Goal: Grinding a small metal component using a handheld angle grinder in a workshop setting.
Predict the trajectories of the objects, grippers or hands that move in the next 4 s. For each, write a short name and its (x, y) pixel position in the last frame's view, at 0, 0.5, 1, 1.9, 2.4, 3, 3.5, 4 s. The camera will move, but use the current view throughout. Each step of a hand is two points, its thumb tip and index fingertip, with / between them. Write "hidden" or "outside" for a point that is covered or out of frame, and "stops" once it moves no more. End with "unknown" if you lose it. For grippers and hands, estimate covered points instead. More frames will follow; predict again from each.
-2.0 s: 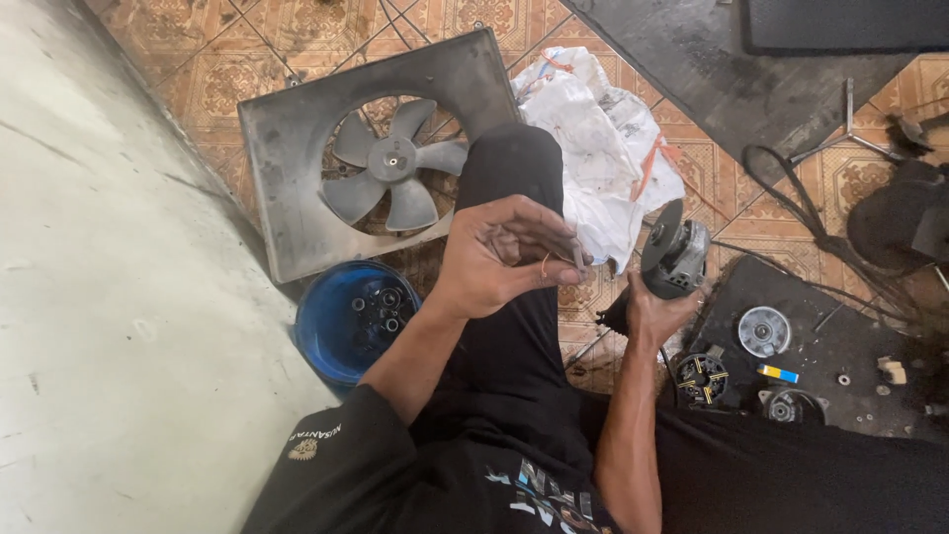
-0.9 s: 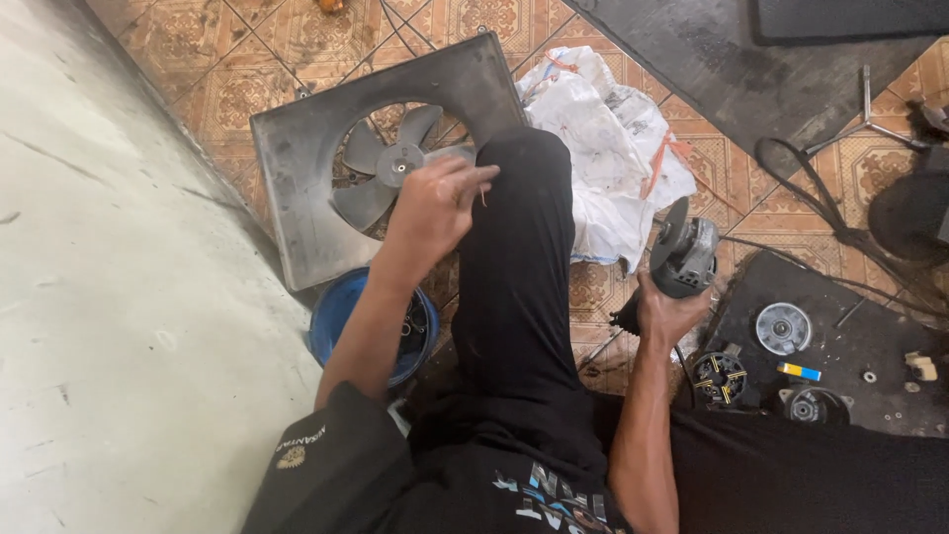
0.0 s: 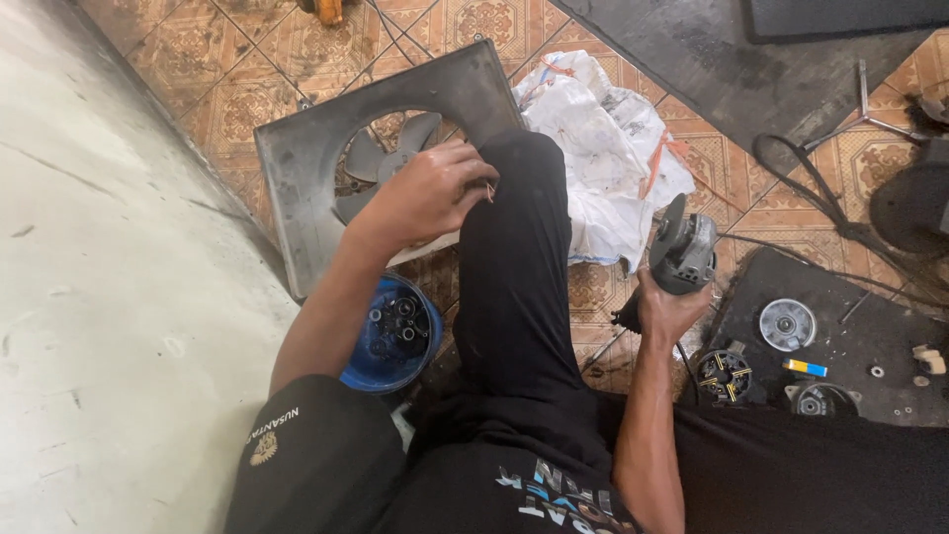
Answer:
grey angle grinder: (682, 255) (692, 260) (684, 279) (674, 281) (672, 280) stops
small carbon brush with copper wire: (491, 185) (600, 223) (649, 228) stops
left hand: (488, 190)/(494, 176) (605, 243)/(600, 214) (651, 235)/(649, 217) (652, 242)/(654, 226) stops
right hand: (642, 266)/(684, 253) (643, 271)/(697, 256) (633, 279)/(688, 261) (625, 272)/(672, 261) (626, 269)/(669, 261) (621, 273)/(664, 263) (615, 283)/(659, 270) (614, 277)/(664, 264)

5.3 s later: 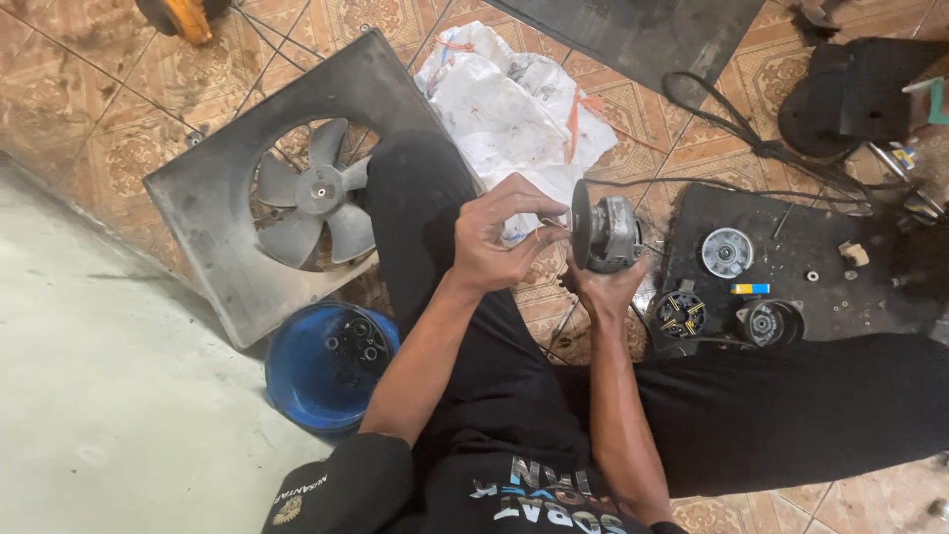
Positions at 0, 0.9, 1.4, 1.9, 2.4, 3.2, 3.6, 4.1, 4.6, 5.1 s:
small carbon brush with copper wire: (564, 220) (400, 198) (402, 189) (398, 183) (398, 179) (403, 176) (463, 208) (569, 224) stops
left hand: (571, 230)/(563, 212) (401, 198)/(402, 185) (408, 195)/(409, 183) (399, 185)/(403, 183) (397, 177)/(403, 180) (395, 181)/(406, 171) (470, 226)/(470, 202) (574, 238)/(569, 219) (576, 230)/(576, 215) (575, 231)/(577, 218)
right hand: (563, 251)/(601, 227) (575, 244)/(614, 223) (574, 243)/(616, 221) (574, 241)/(613, 220) (573, 245)/(611, 222) (573, 246)/(610, 223) (576, 247)/(621, 223) (568, 253)/(616, 224) (571, 249)/(609, 227) (567, 250)/(607, 225)

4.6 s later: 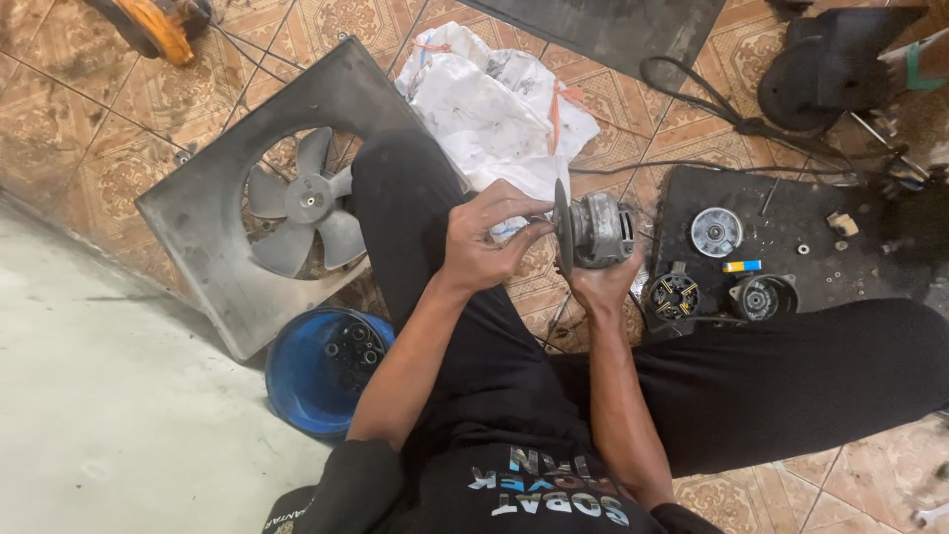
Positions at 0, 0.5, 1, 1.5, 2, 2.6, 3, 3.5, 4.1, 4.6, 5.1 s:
grey angle grinder: (595, 233) (593, 232) (590, 233) (596, 230) (598, 234) (592, 236) (598, 230) (606, 224) stops
small carbon brush with copper wire: (550, 217) (550, 217) (547, 214) (542, 214) (543, 215) (545, 215) (545, 215) (546, 220) (367, 177) (383, 176) (366, 171)
left hand: (552, 221)/(550, 206) (552, 223)/(551, 209) (550, 218)/(550, 204) (546, 217)/(542, 203) (547, 220)/(541, 205) (553, 216)/(547, 204) (552, 217)/(546, 205) (551, 222)/(544, 210) (370, 171)/(367, 166) (381, 188)/(384, 170) (373, 185)/(373, 172)
right hand: (554, 241)/(591, 216) (552, 242)/(589, 214) (549, 244)/(584, 217) (553, 242)/(593, 216) (553, 246)/(593, 214) (548, 241)/(582, 223) (554, 245)/(591, 222) (561, 238)/(597, 215) (571, 240)/(614, 215) (562, 234)/(607, 204) (566, 236)/(610, 211)

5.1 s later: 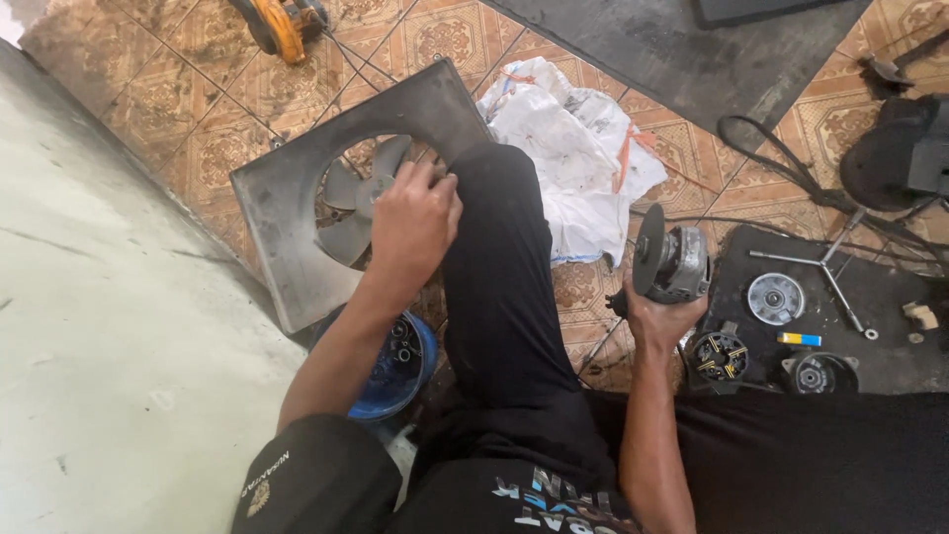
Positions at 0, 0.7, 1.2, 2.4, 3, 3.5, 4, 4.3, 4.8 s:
small carbon brush with copper wire: (449, 177) (463, 199) hidden (466, 201) (472, 189) (464, 194) (468, 199) (475, 199) (617, 259)
left hand: (453, 190)/(455, 179) (454, 205)/(470, 198) (456, 206)/(458, 199) (464, 205)/(471, 198) (470, 199)/(476, 185) (462, 198)/(464, 188) (460, 198)/(454, 206) (480, 207)/(471, 201) (622, 274)/(612, 248)

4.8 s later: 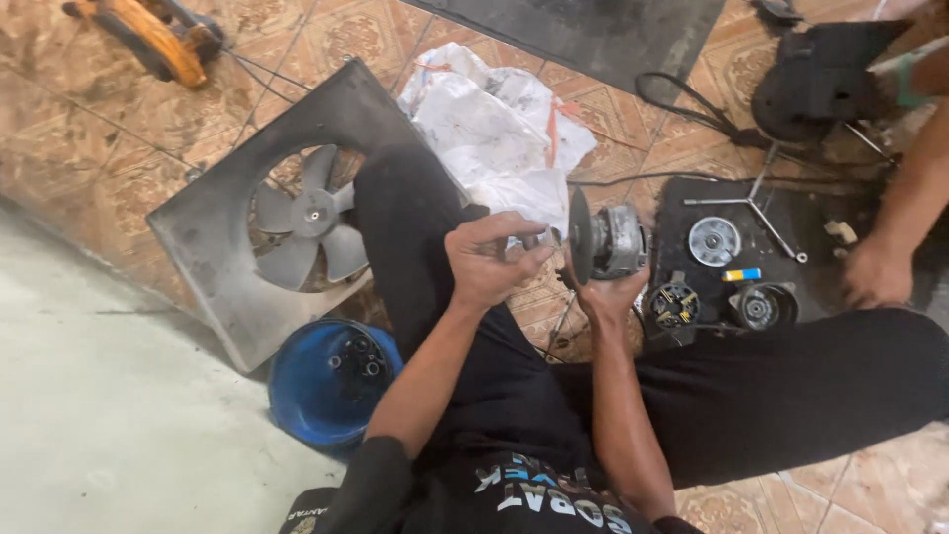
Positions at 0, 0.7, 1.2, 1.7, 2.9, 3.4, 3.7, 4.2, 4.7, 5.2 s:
small carbon brush with copper wire: (547, 239) (552, 258) stops
left hand: (554, 253)/(541, 229) (558, 268)/(549, 251) stops
right hand: (559, 250)/(604, 225) (556, 253)/(589, 235) (548, 258)/(589, 237) (544, 271)/(589, 240) (560, 253)/(596, 229) (557, 255)/(588, 232) (556, 258)/(591, 234) (560, 259)/(584, 239) (558, 249)/(595, 225) (561, 251)/(608, 223)

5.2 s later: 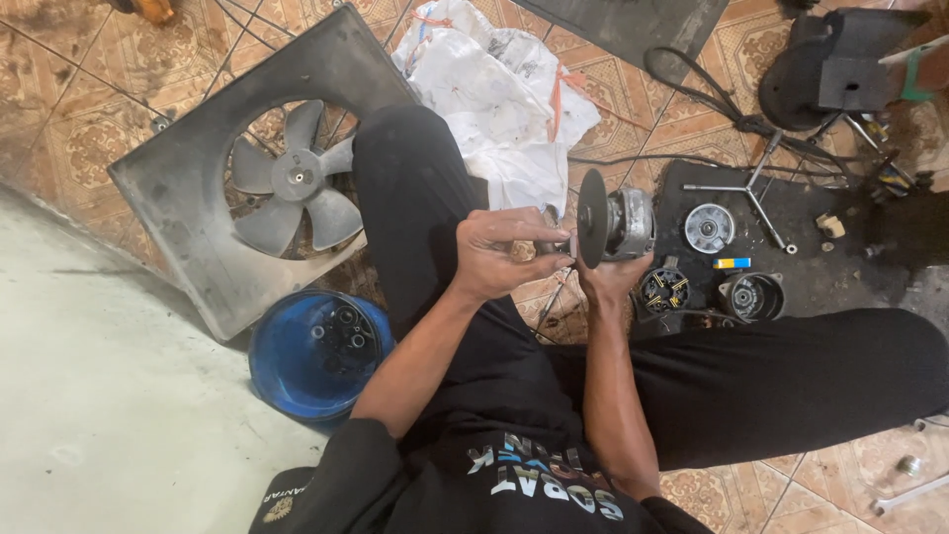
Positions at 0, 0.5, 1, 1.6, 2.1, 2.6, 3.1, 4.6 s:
small carbon brush with copper wire: (569, 246) (379, 165) (373, 156) (382, 146) (375, 150) (381, 159) (376, 160) (574, 216)
left hand: (571, 257)/(561, 239) (383, 174)/(381, 154) (381, 163)/(383, 159) (373, 148)/(389, 140) (370, 161)/(382, 149) (379, 170)/(384, 152) (374, 170)/(377, 157) (575, 222)/(572, 204)
right hand: (566, 232)/(617, 206) (568, 234)/(619, 210) (575, 228)/(625, 206) (574, 228)/(611, 209) (569, 223)/(628, 201) (573, 225)/(618, 205) (574, 224)/(614, 203) (556, 232)/(593, 219)

